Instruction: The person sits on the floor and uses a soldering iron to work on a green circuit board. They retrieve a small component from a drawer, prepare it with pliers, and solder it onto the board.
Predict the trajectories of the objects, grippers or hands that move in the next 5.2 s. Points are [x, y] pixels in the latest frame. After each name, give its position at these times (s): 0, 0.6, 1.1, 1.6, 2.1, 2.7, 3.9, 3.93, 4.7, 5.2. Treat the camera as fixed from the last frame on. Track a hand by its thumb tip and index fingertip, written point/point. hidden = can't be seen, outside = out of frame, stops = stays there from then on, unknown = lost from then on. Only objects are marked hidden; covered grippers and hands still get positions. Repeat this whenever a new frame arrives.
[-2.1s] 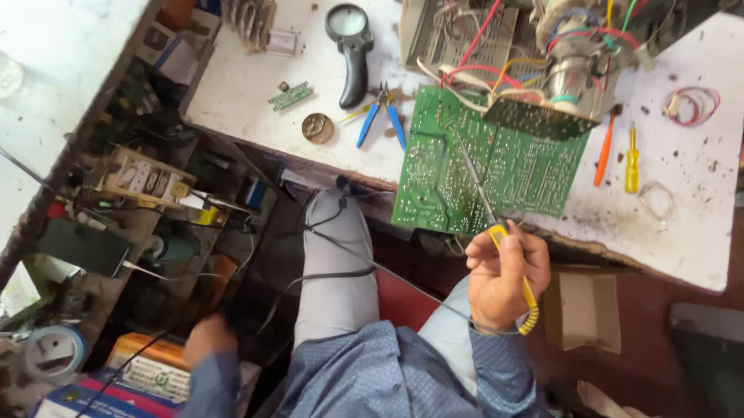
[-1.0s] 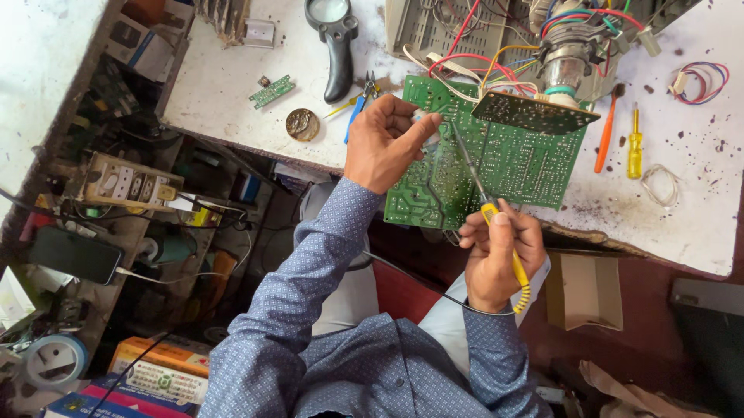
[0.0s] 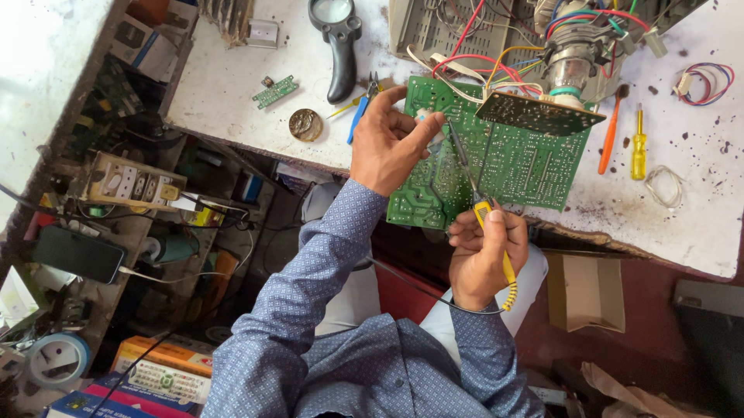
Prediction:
yellow-handled soldering iron: [481, 209] [480, 210] [492, 219] [485, 212] [486, 209] [483, 210] [481, 209] [480, 209] [477, 209] [489, 216]
right hand: [498, 215]/[490, 212] [497, 216]/[489, 213] [509, 225]/[504, 218] [501, 218]/[496, 210] [502, 213]/[493, 208] [500, 215]/[493, 208] [498, 214]/[491, 207] [498, 214]/[491, 206] [490, 212]/[483, 211] [503, 221]/[498, 213]

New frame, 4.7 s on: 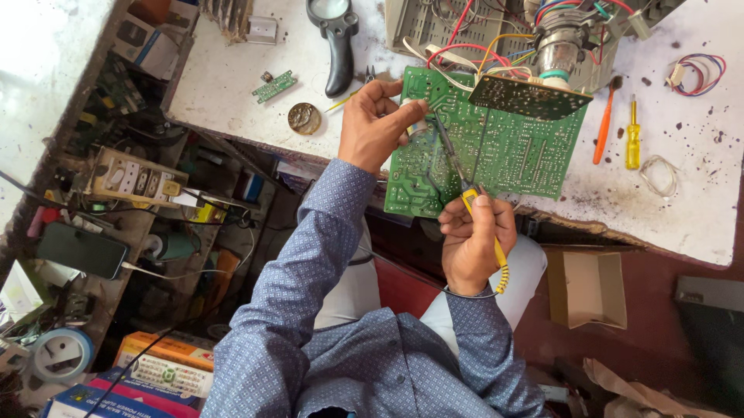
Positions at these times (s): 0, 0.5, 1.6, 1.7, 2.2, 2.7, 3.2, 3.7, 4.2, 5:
yellow-handled soldering iron: [471, 197] [483, 204] [496, 199] [495, 196] [489, 184] [485, 182] [484, 180] [482, 181] [482, 181] [534, 224]
small coil of solder wire: [414, 116] [419, 124] [434, 106] [434, 105] [433, 104] [432, 104] [429, 102] [430, 102] [432, 102] [342, 123]
left hand: [421, 104]/[407, 90] [428, 115]/[401, 78] [444, 93]/[408, 68] [444, 91]/[408, 68] [441, 89]/[407, 69] [441, 90]/[407, 69] [437, 89]/[407, 70] [437, 90]/[407, 69] [437, 91]/[405, 72] [253, 277]/[248, 264]
right hand: [484, 200]/[477, 199] [497, 209]/[492, 201] [513, 205]/[508, 196] [511, 202]/[506, 193] [505, 188]/[499, 181] [502, 187]/[496, 181] [500, 184]/[493, 181] [497, 183]/[490, 182] [496, 183]/[489, 183] [550, 230]/[544, 220]

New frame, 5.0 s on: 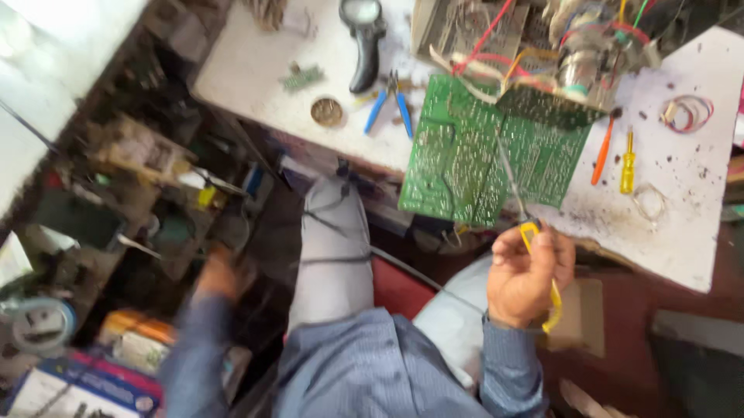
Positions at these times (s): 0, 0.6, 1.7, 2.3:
yellow-handled soldering iron: [529, 232] [469, 217] [323, 142] [494, 215]
small coil of solder wire: [355, 124] [289, 133] [273, 112] [420, 123]
left hand: [247, 270]/[243, 257] [292, 113]/[281, 113] [279, 92]/[277, 99] [422, 113]/[415, 106]
right hand: [544, 239]/[538, 229] [482, 221]/[482, 211] [321, 139]/[321, 138] [510, 218]/[505, 213]

